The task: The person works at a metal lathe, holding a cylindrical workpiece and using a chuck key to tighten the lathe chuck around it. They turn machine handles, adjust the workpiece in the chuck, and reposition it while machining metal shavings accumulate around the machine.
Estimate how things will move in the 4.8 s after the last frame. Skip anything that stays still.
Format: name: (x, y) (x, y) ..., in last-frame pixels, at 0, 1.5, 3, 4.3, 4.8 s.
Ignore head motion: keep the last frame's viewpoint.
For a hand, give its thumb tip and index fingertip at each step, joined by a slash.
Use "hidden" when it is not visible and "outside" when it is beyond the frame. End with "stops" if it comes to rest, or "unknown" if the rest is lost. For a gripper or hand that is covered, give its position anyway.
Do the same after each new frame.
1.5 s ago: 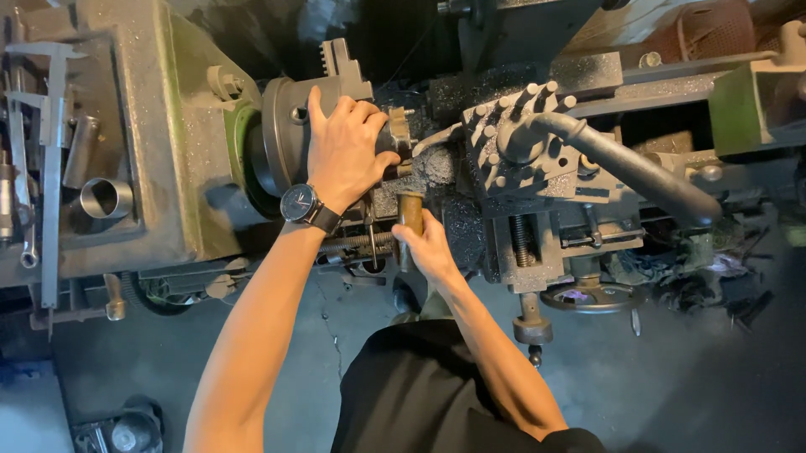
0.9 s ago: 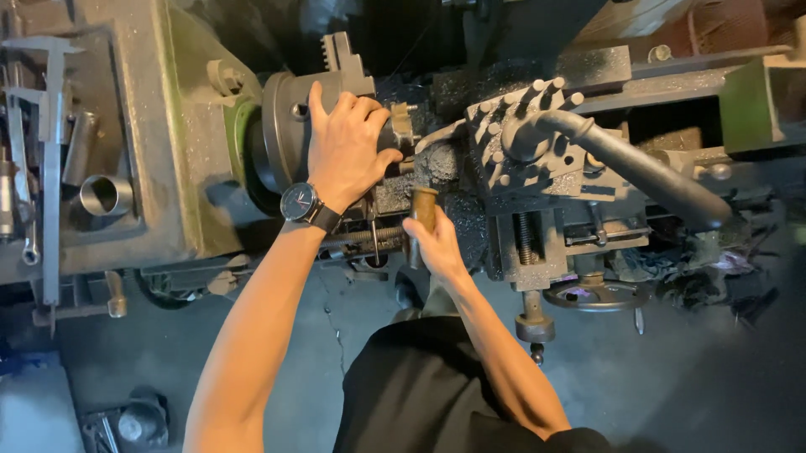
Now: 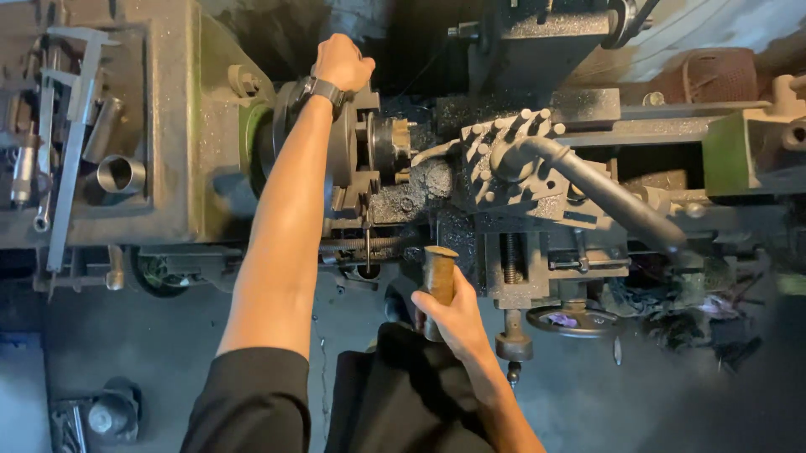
brass cylindrical bar: (438, 287) (432, 309) (426, 303) (413, 220) (419, 234)
left hand: (373, 64)/(354, 65) (366, 58)/(335, 30) (347, 138)/(340, 82) (395, 190)/(392, 122) (397, 190)/(392, 122)
right hand: (414, 295)/(423, 277) (412, 320)/(418, 296) (407, 312)/(415, 294) (406, 218)/(407, 205) (411, 229)/(412, 213)

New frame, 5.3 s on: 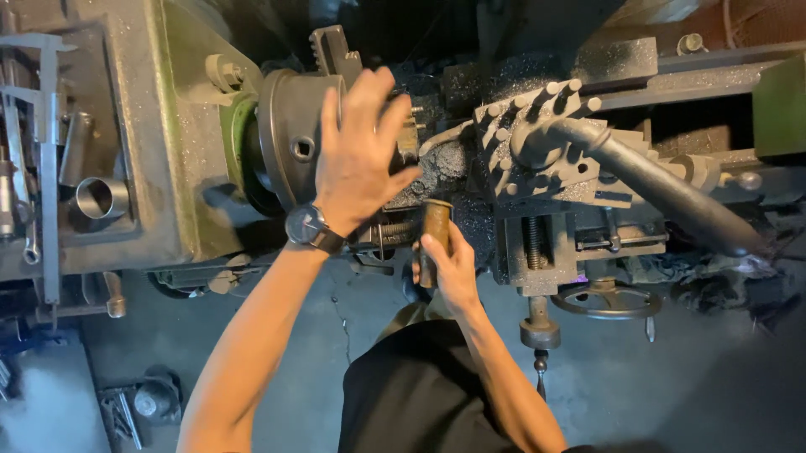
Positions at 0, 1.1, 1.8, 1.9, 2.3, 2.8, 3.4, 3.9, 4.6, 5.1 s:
brass cylindrical bar: (435, 238) (452, 329) (445, 339) (446, 329) (444, 313) (441, 307) (451, 302) (536, 242) (541, 255) (541, 255)
round steel lathe chuck: (306, 141) (315, 123) (309, 128) (311, 130) (320, 123) (304, 131) (314, 125) (289, 127) (301, 125) (301, 125)
lathe carriage handwheel: (607, 301) (607, 301) (607, 301) (607, 301) (607, 301) (607, 301) (607, 301) (607, 301) (584, 285) (593, 285)
left hand: (407, 174)/(397, 99) (387, 251)/(381, 229) (355, 11)/(343, 19) (350, 10)/(337, 17) (377, 229)/(370, 206) (367, 233)/(369, 238) (363, 20)/outside (347, 21)/outside (468, 269)/(489, 243) (494, 323)/(497, 302)
right hand: (424, 238)/(425, 222) (429, 310)/(432, 275) (425, 313)/(427, 284) (430, 309)/(432, 280) (433, 304)/(436, 278) (430, 293)/(435, 266) (437, 293)/(441, 265) (507, 244)/(535, 242) (626, 287)/(623, 305) (608, 285)/(597, 299)

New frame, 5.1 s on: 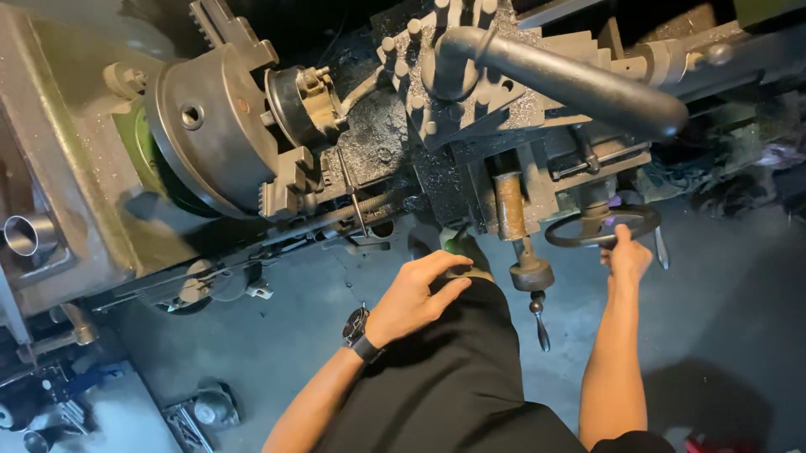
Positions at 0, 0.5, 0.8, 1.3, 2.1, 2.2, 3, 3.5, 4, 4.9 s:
brass cylindrical bar: (510, 206) (510, 206) (510, 206) (510, 206) (422, 287) (412, 294) (400, 297) (377, 298) (383, 290) (385, 292)
round steel lathe chuck: (217, 130) (217, 130) (217, 130) (217, 130) (243, 136) (239, 131) (212, 137) (241, 131) (247, 121) (258, 122)
lathe carriage handwheel: (602, 226) (604, 226) (603, 225) (592, 225) (587, 248) stops
left hand: (468, 286)/(470, 264) (471, 289)/(473, 268) (472, 290)/(473, 271) (346, 230)/(357, 215) (240, 8)/(230, 11) (228, 15)/(217, 18) (273, 209)/(281, 204) (227, 26)/(205, 26) (333, 216)/(316, 205) outside
right hand: (620, 224)/(611, 240) (598, 229)/(596, 243) (586, 229)/(585, 244) (591, 222)/(606, 232) (428, 266)/(420, 268) (415, 274)/(408, 274) (396, 282)/(400, 269) (378, 286)/(382, 271) (386, 279)/(388, 268) (391, 280)/(394, 272)

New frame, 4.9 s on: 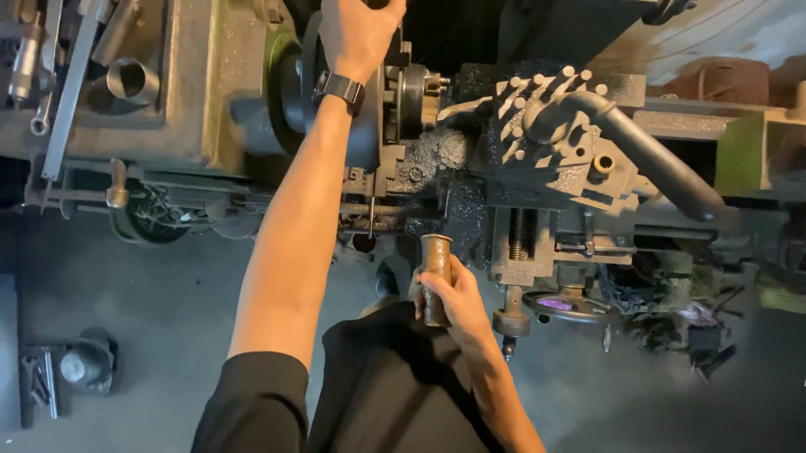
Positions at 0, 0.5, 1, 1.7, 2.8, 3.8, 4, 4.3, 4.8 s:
brass cylindrical bar: (436, 277) (436, 289) (443, 285) (442, 275) (445, 212) (444, 166) (442, 176) (442, 176) (448, 194)
left hand: outside/(380, 3) (384, 217)/(383, 201) (376, 115)/(373, 106) (391, 139)/(380, 127) (399, 101)/(394, 42) (415, 162)/(414, 116) (415, 161)/(414, 116) (415, 161)/(414, 116) (426, 142)/(418, 99)
right hand: (424, 276)/(424, 272) (427, 285)/(429, 278) (424, 284)/(428, 277) (422, 279)/(425, 273) (425, 237)/(437, 201) (419, 208)/(436, 175) (416, 216)/(436, 185) (420, 218)/(437, 187) (427, 229)/(440, 200)

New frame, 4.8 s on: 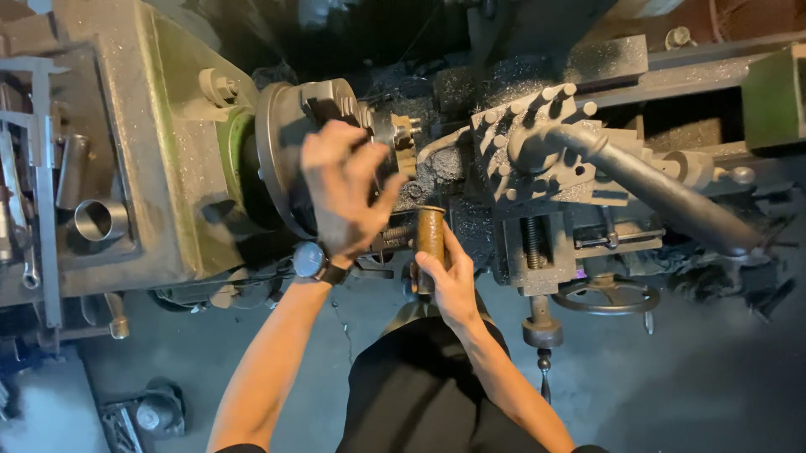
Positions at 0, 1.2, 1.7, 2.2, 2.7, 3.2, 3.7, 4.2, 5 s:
brass cylindrical bar: (429, 247) (447, 289) (439, 291) (442, 293) (450, 292) (438, 299) (442, 313) (426, 306) (440, 312)
round steel lathe chuck: (310, 161) (311, 144) (308, 146) (300, 142) (299, 136) (311, 130) (303, 125) (307, 136) (306, 124)
left hand: (403, 174)/(385, 134) (404, 267)/(398, 249) (347, 29)/(319, 21) (349, 160)/(344, 155) (404, 258)/(397, 239) (350, 10)/outside (375, 186)/(359, 175) (356, 251)/(355, 242) (355, 23)/(325, 20)
right hand: (421, 255)/(432, 217) (440, 299)/(447, 257) (432, 305)/(440, 257) (432, 307)/(437, 262) (442, 303)/(447, 265) (424, 320)/(433, 268) (429, 327)/(439, 279) (412, 325)/(426, 277) (427, 330)/(438, 274)

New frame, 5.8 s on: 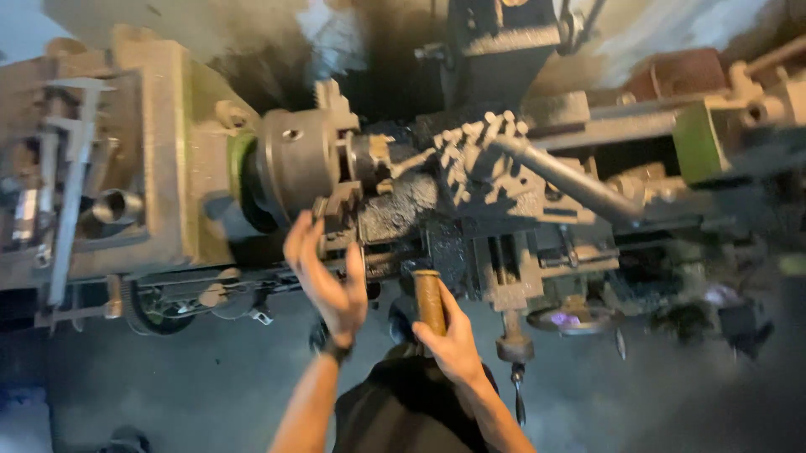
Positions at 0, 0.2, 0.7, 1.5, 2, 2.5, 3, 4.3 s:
brass cylindrical bar: (429, 308) (430, 316) (427, 340) (423, 342) (421, 345) (452, 327) (430, 299) (417, 326)
round steel lathe chuck: (300, 161) (314, 182) stops
left hand: (360, 240)/(331, 216) (413, 300)/(410, 278) (443, 324)/(438, 326) (439, 324)/(436, 322) (438, 329)/(435, 326) (458, 311)/(451, 301) (335, 89)/(322, 91) (347, 87)/(323, 79)
right hand: (415, 326)/(432, 281) (421, 341)/(438, 292) (604, 313)/(604, 338) (576, 328)/(575, 340) (613, 330)/(607, 342) (491, 326)/(490, 301) (412, 313)/(416, 297) (403, 343)/(406, 323)

